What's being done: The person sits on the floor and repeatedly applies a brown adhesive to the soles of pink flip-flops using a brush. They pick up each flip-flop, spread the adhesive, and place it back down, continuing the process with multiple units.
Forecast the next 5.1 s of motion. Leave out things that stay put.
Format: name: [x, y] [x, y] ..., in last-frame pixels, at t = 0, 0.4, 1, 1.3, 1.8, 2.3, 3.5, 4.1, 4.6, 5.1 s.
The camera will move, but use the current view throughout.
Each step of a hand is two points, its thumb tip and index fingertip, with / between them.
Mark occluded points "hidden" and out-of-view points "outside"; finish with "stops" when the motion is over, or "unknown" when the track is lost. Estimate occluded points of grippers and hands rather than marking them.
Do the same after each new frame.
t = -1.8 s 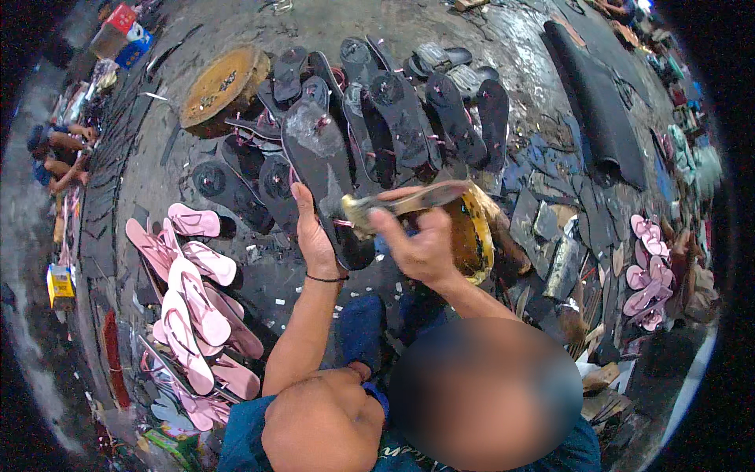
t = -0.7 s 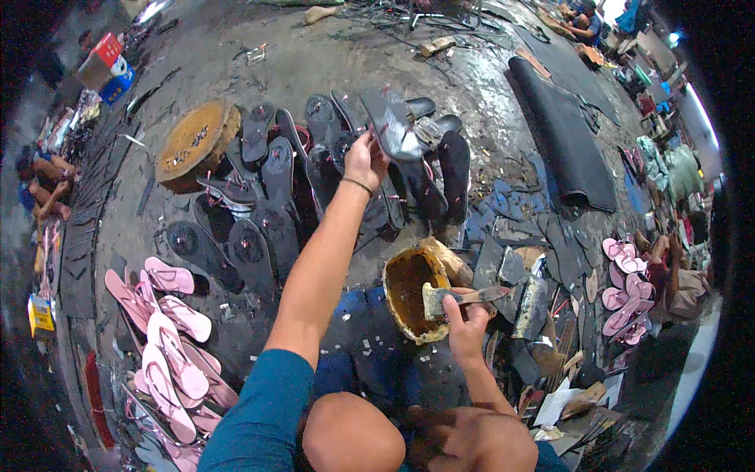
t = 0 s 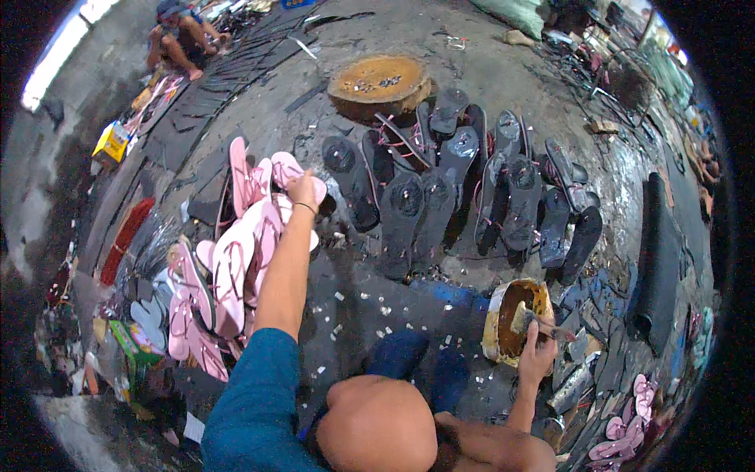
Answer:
wooden-handled glue brush: [543, 326] [544, 320] [525, 363] [505, 276] [513, 298] [534, 281] [479, 292] [517, 314] [540, 329] [522, 377]
pink flip-flop with black sole: [297, 177] [320, 207] [414, 314] [464, 306] [475, 302] [428, 319] [447, 222] [469, 192] stops
pink flip-flop with black sole: [297, 225] [297, 225] [297, 225] [297, 225] [297, 225] [297, 225] [297, 225] [297, 225] [282, 225] [400, 319]
left hand: [304, 170]/[300, 171] [284, 180]/[293, 179] [423, 339]/[430, 313] [437, 259]/[456, 261] [448, 264]/[460, 262] [401, 299]/[435, 319] [425, 228]/[454, 256] [424, 216]/[432, 220] [284, 201]/[271, 205] [379, 324]/[383, 311]
right hand: [533, 325]/[536, 320] [532, 318]/[540, 318] [519, 370]/[524, 361] [498, 282]/[508, 272] [503, 286]/[511, 284] [536, 277]/[528, 269] [459, 301]/[464, 291] [511, 313]/[514, 307] [529, 336]/[539, 336] [519, 378]/[525, 375]

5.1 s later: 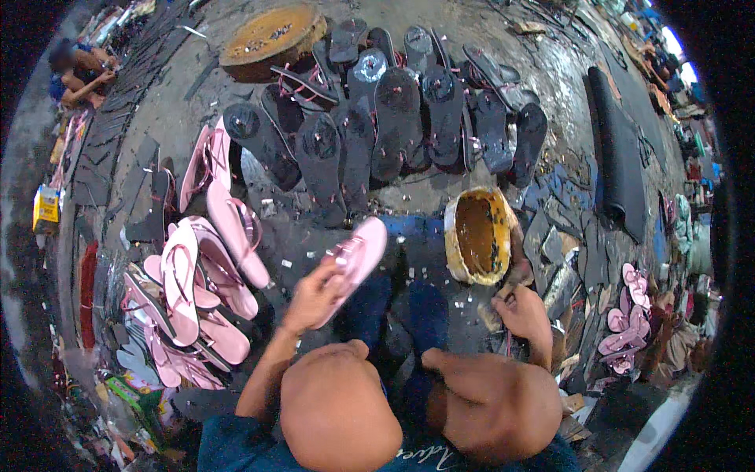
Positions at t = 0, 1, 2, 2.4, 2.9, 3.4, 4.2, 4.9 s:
wooden-handled glue brush: [505, 295] [442, 219] [399, 219] [466, 184] [440, 206] [501, 228] [518, 275] [471, 175]
pink flip-flop with black sole: [352, 265] [386, 224] [386, 151] [363, 144] [387, 161] [351, 53] stops
pink flip-flop with black sole: [238, 232] [238, 232] [238, 232] [238, 232] [238, 232] [238, 232] [361, 264] [403, 233]
left hand: [337, 276]/[339, 261] [374, 200]/[392, 190] [345, 148]/[409, 158] [325, 141]/[367, 135] [363, 147]/[390, 148] [273, 208]/[248, 208] [373, 295]/[359, 258] [370, 192]/[396, 188]
right hand: [502, 296]/[507, 292] [428, 207]/[437, 202] [401, 213]/[402, 202] [441, 186]/[444, 181] [423, 219]/[423, 208] [484, 227]/[493, 222] [504, 278]/[503, 272] [438, 188]/[444, 180]

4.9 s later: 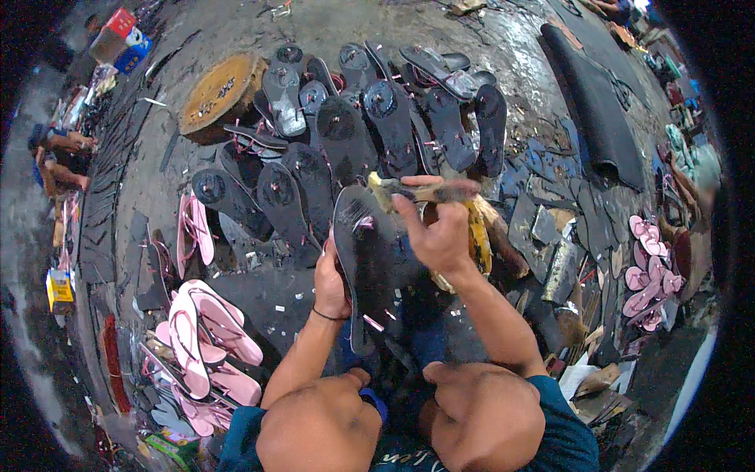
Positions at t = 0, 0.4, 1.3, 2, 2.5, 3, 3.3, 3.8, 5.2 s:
wooden-handled glue brush: [419, 191] [402, 224] [424, 192] [340, 264] [432, 226] [468, 152] [499, 200] [481, 224] [416, 201]
pink flip-flop with black sole: [366, 265] [365, 259] [312, 192] [333, 193] [338, 206] [437, 123] stops
pink flip-flop with black sole: [199, 229] [199, 229] [199, 229] [199, 229] [199, 229] [199, 229] [199, 229] [228, 258] [359, 266]
left hand: [331, 231]/[357, 220] [335, 231]/[355, 222] [295, 205]/[338, 196] [316, 211]/[359, 215] [317, 215]/[356, 213] [362, 227]/[373, 217] [244, 230]/[234, 227] [222, 256]/[225, 249] [326, 238]/[343, 227]
right hand: [387, 215]/[392, 204] [390, 218]/[394, 208] [388, 213]/[389, 205] [338, 275]/[341, 255] [401, 242]/[403, 238] [466, 149]/[470, 160] [493, 198]/[490, 200] [477, 229]/[485, 220] [385, 220]/[391, 211]

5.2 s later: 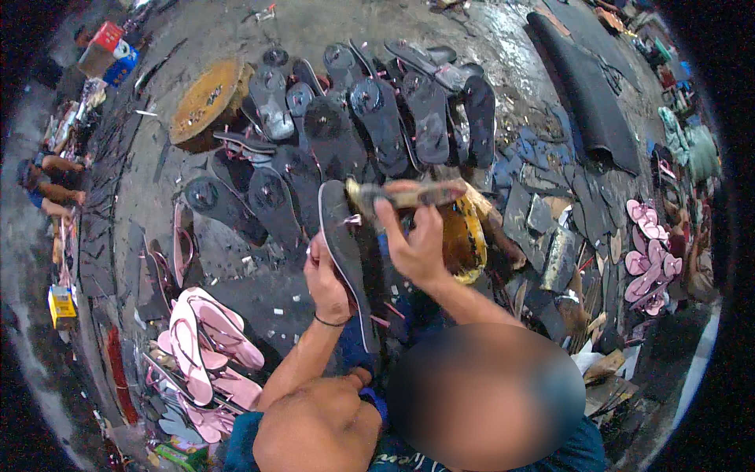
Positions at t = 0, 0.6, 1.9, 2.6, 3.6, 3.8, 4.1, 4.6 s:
wooden-handled glue brush: [403, 196] [364, 220] [358, 240] [457, 229] [482, 251] [489, 297] [457, 252] [385, 200]
pink flip-flop with black sole: [349, 265] [299, 223] [333, 196] [325, 70] stops
pink flip-flop with black sole: [182, 242] [182, 242] [182, 242] [182, 242] [328, 303] [331, 290] [332, 283] [356, 269]
left hand: [316, 239]/[333, 227] [275, 241]/[320, 227] [315, 204]/[354, 202] [228, 211]/[215, 205] [344, 259]/[342, 241] [326, 274]/[317, 267] [367, 293]/[347, 268] [320, 234]/[348, 221]
right hand: [373, 217]/[379, 208] [356, 233]/[361, 221] [352, 247]/[355, 234] [433, 238]/[432, 228] [476, 262]/[488, 244] [486, 293]/[496, 283] [450, 266]/[450, 252] [366, 222]/[372, 209]

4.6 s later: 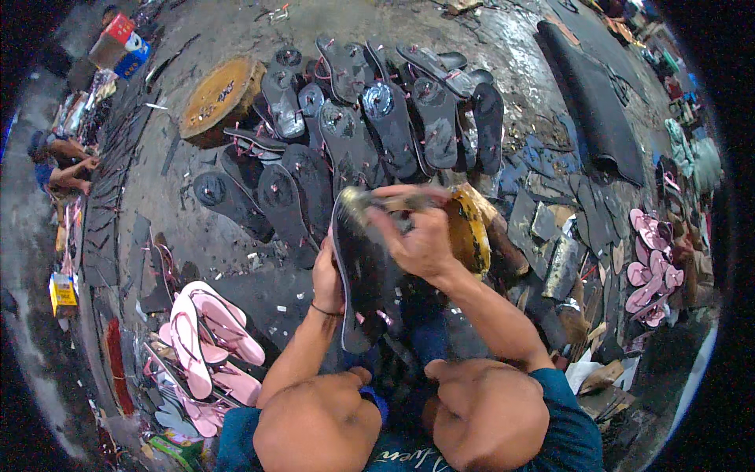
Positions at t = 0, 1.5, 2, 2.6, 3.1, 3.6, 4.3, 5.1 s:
wooden-handled glue brush: [392, 202] [342, 262] [391, 221] [393, 252] [463, 238] [477, 216] [371, 219] [379, 218]
pink flip-flop with black sole: [360, 269] [309, 198] [301, 205] [257, 239] stops
pink flip-flop with black sole: [165, 366] [165, 366] [165, 366] [165, 366] [163, 376] [274, 320] [351, 279] [298, 239]
left hand: [326, 234]/[354, 222] [287, 212]/[333, 202] [271, 212]/[307, 193] [244, 248]/[260, 244] [160, 354]/[153, 358] [276, 347]/[265, 319] [317, 238]/[342, 227] [299, 254]/[328, 244]
right hand: [372, 223]/[378, 211] [339, 256]/[344, 235] [372, 227]/[376, 220] [385, 259]/[387, 249] [464, 231]/[461, 229] [464, 222]/[477, 214] [363, 234]/[370, 218] [379, 220]/[374, 208]

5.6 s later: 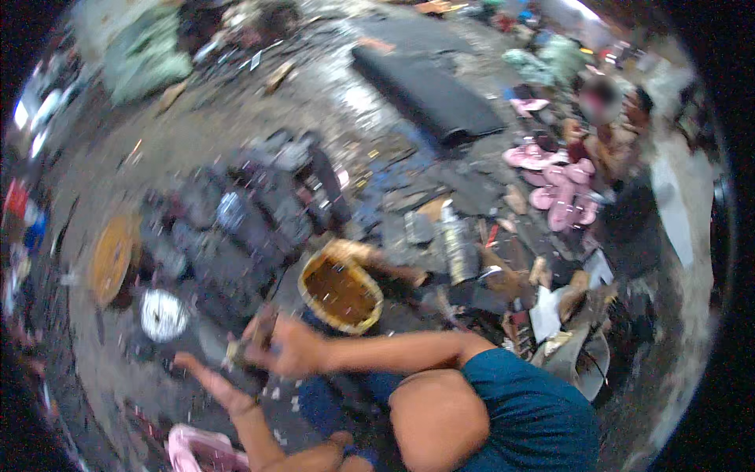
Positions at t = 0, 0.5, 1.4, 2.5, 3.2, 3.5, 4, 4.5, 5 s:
wooden-handled glue brush: [254, 336] [266, 313] [303, 301] [403, 309] [312, 296] [270, 308] [275, 310] [264, 314] [256, 300]
pink flip-flop with black sole: [198, 336] [189, 330] [165, 273] [151, 257] stops
pink flip-flop with black sole: [185, 454] [185, 454] [185, 454] [205, 466] [293, 358] [266, 357] [253, 351] [212, 324] [209, 312]
left hand: [190, 351]/[229, 329] [187, 335]/[208, 308] [173, 271]/[193, 251] [200, 465]/[198, 461] [267, 351]/[264, 338] [234, 342]/[250, 323] [229, 348]/[249, 333] [200, 351]/[231, 323] [195, 334]/[222, 308]
right hand: [259, 351]/[257, 337] [262, 319]/[262, 307] [291, 315]/[289, 304] [404, 320]/[408, 311] [291, 324]/[288, 311] [264, 325]/[261, 314] [261, 321]/[257, 316] [257, 334]/[256, 321] [248, 319]/[249, 310]

